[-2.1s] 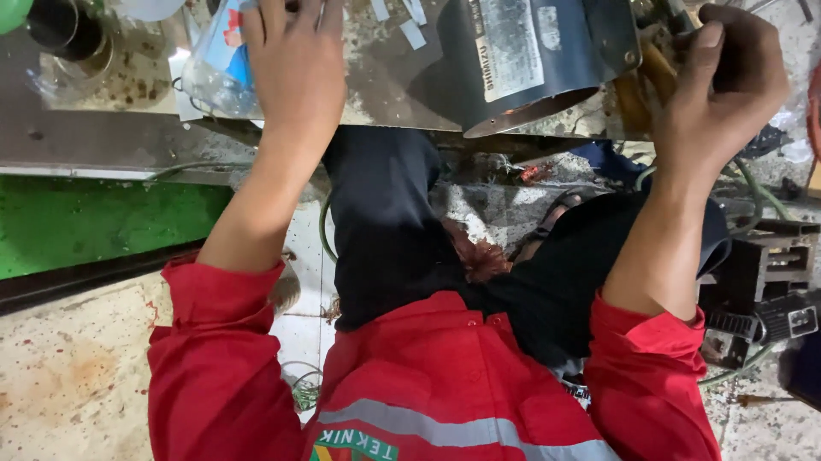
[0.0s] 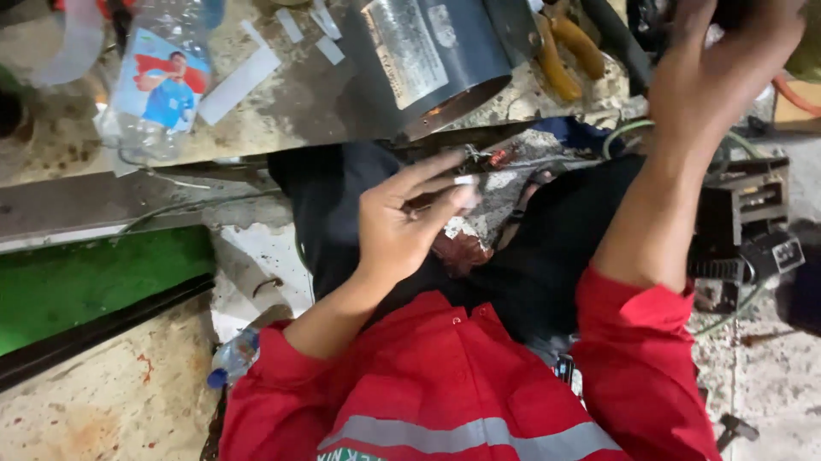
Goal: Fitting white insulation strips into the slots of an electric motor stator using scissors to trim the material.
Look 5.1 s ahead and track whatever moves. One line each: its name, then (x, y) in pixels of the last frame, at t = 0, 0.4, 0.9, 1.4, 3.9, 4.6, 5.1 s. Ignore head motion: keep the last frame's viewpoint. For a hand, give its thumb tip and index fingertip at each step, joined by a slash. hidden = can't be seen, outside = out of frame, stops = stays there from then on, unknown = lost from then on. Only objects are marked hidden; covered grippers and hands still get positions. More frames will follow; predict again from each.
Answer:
dark scissors with orange-trimmed handle: hidden (560, 195) (521, 210) (516, 214) hidden hidden hidden
small white insulation strip: (466, 181) (519, 156) (509, 145) (511, 153) (505, 148) (499, 163) (485, 158)
left hand: (465, 192)/(460, 162) (517, 166)/(514, 141) (513, 152)/(505, 136) (511, 159)/(504, 144) (492, 159)/(486, 148) (506, 170)/(496, 149) (494, 164)/(485, 153)
right hand: outside/(689, 49) (535, 210)/(531, 217) (508, 221)/(512, 240) (507, 224)/(506, 235) unknown

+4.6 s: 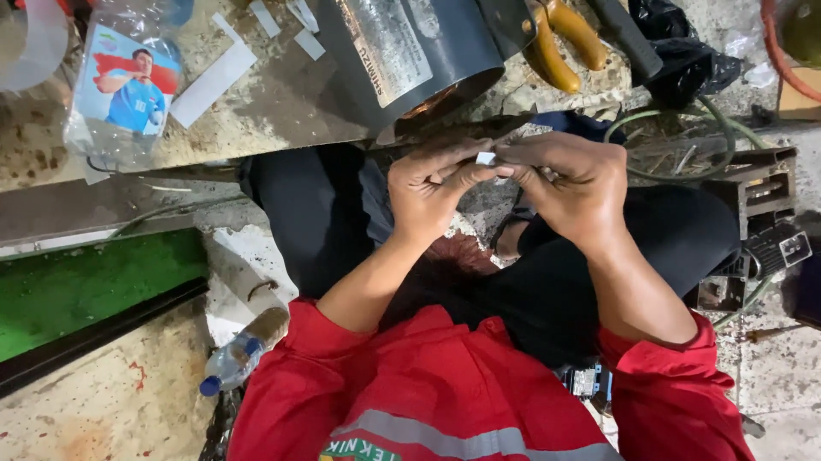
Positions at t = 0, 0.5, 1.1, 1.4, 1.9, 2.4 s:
small white insulation strip: (486, 159) (472, 154) (478, 163) (473, 153) (468, 157) (477, 115)
left hand: (494, 167)/(483, 144) (482, 160)/(472, 149) (485, 170)/(474, 151) (476, 158)/(466, 146) (466, 161)/(458, 148) (424, 135)/(294, 22)
right hand: (495, 155)/(497, 152) (485, 150)/(485, 153) (482, 166)/(485, 157) (477, 154)/(479, 153) (469, 156)/(473, 148) (486, 125)/(494, 121)

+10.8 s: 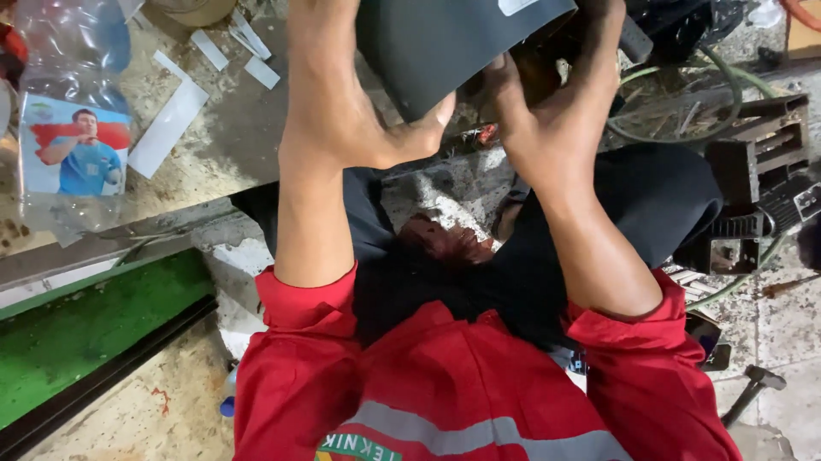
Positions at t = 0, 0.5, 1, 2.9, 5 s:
dark grey motor stator housing: (455, 38) (447, 54) (447, 51) (391, 78) (365, 82)
right hand: (497, 56)/outside (473, 67)/outside (471, 68)/outside (454, 58)/(469, 11) outside

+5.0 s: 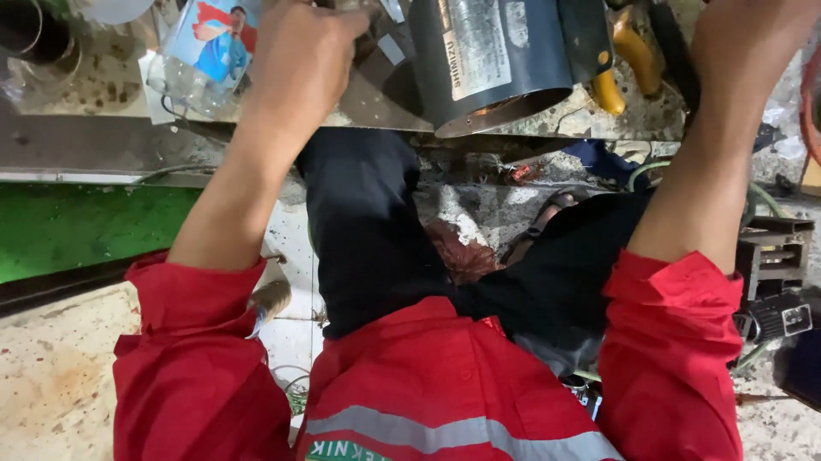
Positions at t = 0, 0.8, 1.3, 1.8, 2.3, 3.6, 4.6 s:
dark scissors with orange-trimmed handle: hidden (633, 197) (643, 194) (578, 226) (574, 217) (607, 215) hidden
small white insulation strip: hidden (567, 197) (584, 200) (594, 160) (589, 161) (588, 180) (555, 166)
left hand: (344, 35)/(362, 31) (562, 192)/(562, 190) (589, 207)/(592, 199) (590, 165)/(591, 149) (588, 163)/(585, 148) (594, 182)/(595, 165) (540, 165)/(535, 144)
right hand: outside/(787, 3) (554, 217)/(573, 211) (585, 213)/(596, 206) (559, 235)/(551, 232) (553, 227)/(547, 230) (583, 221)/(570, 225) (674, 18)/(681, 36)

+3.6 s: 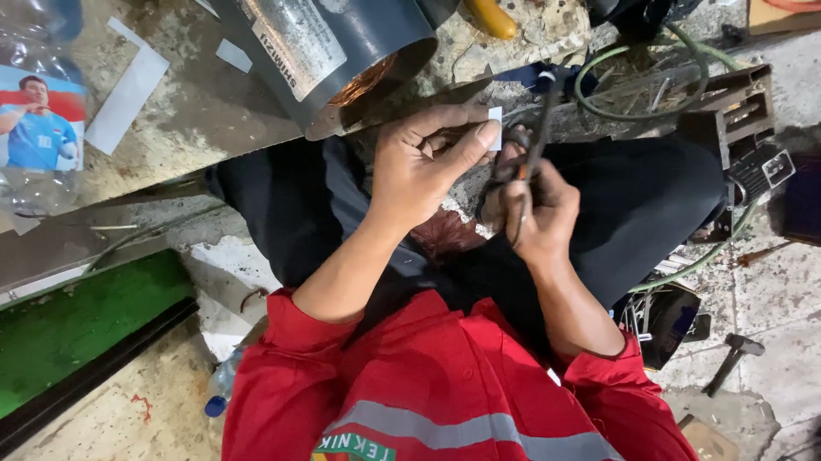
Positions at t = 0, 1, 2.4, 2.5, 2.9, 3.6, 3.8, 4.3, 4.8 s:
dark grey motor stator housing: (331, 54) (331, 54) (331, 54) (331, 54) (331, 54) (331, 54) (331, 54) (331, 54) (356, 27)
small white insulation strip: (495, 128) (456, 124) hidden hidden (452, 143) (453, 121) (450, 122) (443, 124) (424, 81)
left hand: (497, 133)/(491, 112) (438, 131)/(425, 109) (451, 142)/(444, 138) (449, 144)/(441, 137) (457, 142)/(450, 135) (449, 119)/(448, 113) (446, 118)/(445, 111) (384, 149)/(316, 121) (382, 87)/outside
right hand: (510, 170)/(502, 176) outside (447, 132)/(455, 139) (450, 130)/(458, 140) (458, 140)/(459, 136) (458, 116)/(449, 119) (450, 118)/(448, 117) (444, 132)/(453, 129) (434, 94)/(442, 84)

